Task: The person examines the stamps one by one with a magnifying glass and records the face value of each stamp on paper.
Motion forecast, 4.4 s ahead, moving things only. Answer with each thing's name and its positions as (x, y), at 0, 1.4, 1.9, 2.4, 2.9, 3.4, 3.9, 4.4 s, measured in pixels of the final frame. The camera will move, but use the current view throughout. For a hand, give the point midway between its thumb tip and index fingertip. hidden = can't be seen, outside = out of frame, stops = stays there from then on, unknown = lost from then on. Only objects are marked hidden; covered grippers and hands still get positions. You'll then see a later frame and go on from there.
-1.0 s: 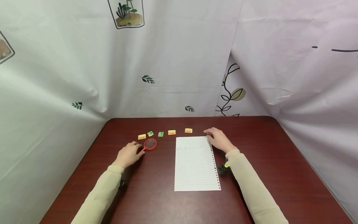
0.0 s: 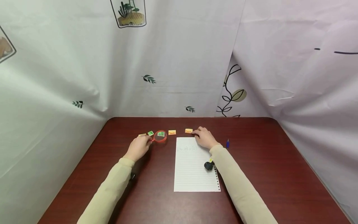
red magnifying glass: (155, 138) (187, 128) (185, 130) (184, 130) (183, 130) (176, 127) (164, 130) (156, 141)
left hand: (148, 143) (181, 130) (180, 132) (179, 132) (178, 132) (170, 130) (158, 133) (149, 144)

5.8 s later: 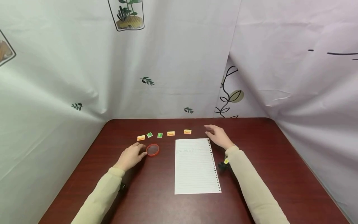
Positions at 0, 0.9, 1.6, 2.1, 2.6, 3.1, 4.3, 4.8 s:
blue pen: (227, 146) (227, 146) (220, 156) (213, 150) (211, 146) (216, 130) (217, 140) (217, 141)
left hand: (143, 152) (172, 157) (175, 164) stops
right hand: (204, 130) (226, 143) (224, 147) (223, 148) (222, 147) (219, 140) (208, 145) (208, 146)

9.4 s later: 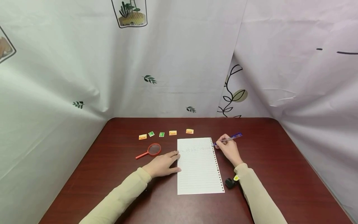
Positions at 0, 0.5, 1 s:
blue pen: (228, 139) (228, 141) (234, 147)
right hand: (216, 143) (218, 141) (226, 143)

